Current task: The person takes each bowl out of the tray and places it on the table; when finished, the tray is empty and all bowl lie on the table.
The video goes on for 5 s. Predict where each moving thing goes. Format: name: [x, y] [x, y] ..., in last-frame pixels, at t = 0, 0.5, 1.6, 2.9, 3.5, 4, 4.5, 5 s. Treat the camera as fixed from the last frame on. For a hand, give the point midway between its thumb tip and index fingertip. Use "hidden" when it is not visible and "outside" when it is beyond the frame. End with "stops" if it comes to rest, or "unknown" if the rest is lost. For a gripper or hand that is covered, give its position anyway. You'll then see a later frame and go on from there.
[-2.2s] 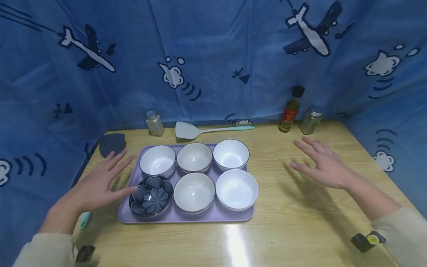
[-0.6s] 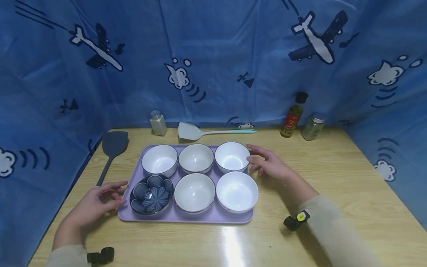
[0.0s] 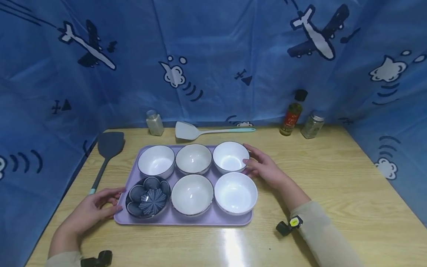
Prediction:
white bowl with dark rim: [231, 158] [231, 158] [258, 142] stops
right hand: [242, 151] [243, 153] [269, 140] [269, 142] [280, 137] [271, 142] [255, 158] [246, 173]

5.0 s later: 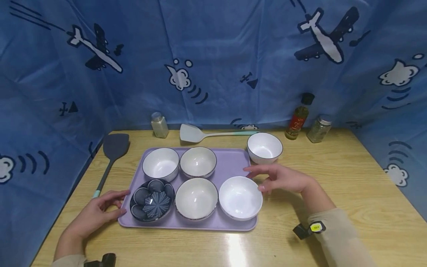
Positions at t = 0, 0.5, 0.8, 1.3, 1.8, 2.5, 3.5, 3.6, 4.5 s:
wide plain white bowl: [241, 198] [241, 198] [241, 198] [242, 198] [248, 188] [270, 165] [304, 143] [305, 142] [304, 148]
right hand: [250, 177] [246, 183] [245, 182] [245, 183] [252, 175] [276, 155] [311, 140] [313, 140] [311, 146]

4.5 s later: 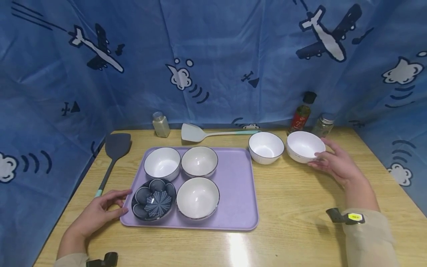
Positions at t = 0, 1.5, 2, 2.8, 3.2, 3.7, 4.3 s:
right hand: [313, 145] [316, 143] [312, 135] [260, 143] [238, 149] [219, 156] [211, 155]

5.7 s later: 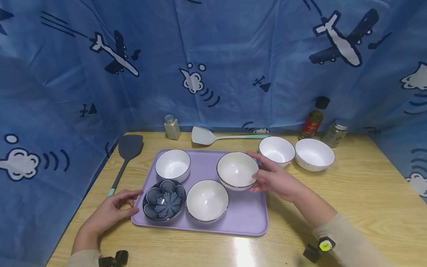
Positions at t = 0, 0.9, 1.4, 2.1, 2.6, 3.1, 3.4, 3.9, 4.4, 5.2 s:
cream bowl with brown rim: [238, 171] [278, 188] [282, 184] [279, 184] stops
right hand: [249, 163] [285, 177] [288, 174] [288, 172] [293, 172] [301, 168] [293, 166] [256, 175] [234, 186] [219, 188]

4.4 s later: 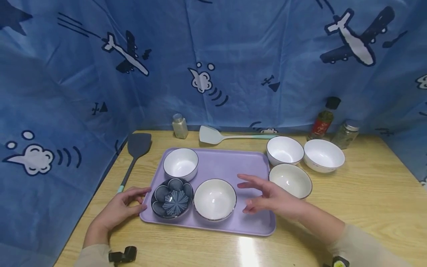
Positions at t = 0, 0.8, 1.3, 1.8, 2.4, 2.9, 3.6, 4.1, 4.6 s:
larger cream bowl with brown rim: [215, 200] [214, 201] [215, 202] [223, 201] [251, 198] [285, 197] [326, 197] [343, 187] [342, 184]
right hand: [242, 185] [226, 187] [226, 189] [235, 187] [262, 184] [291, 184] [327, 183] [345, 174] [345, 172]

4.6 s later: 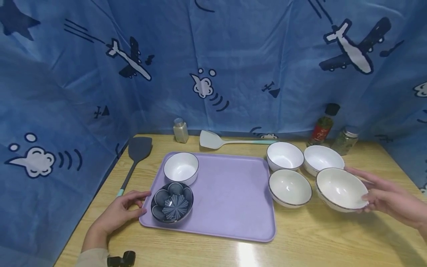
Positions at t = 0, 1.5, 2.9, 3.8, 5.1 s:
right hand: [345, 177] [346, 181] [302, 169] [244, 157] [195, 161]

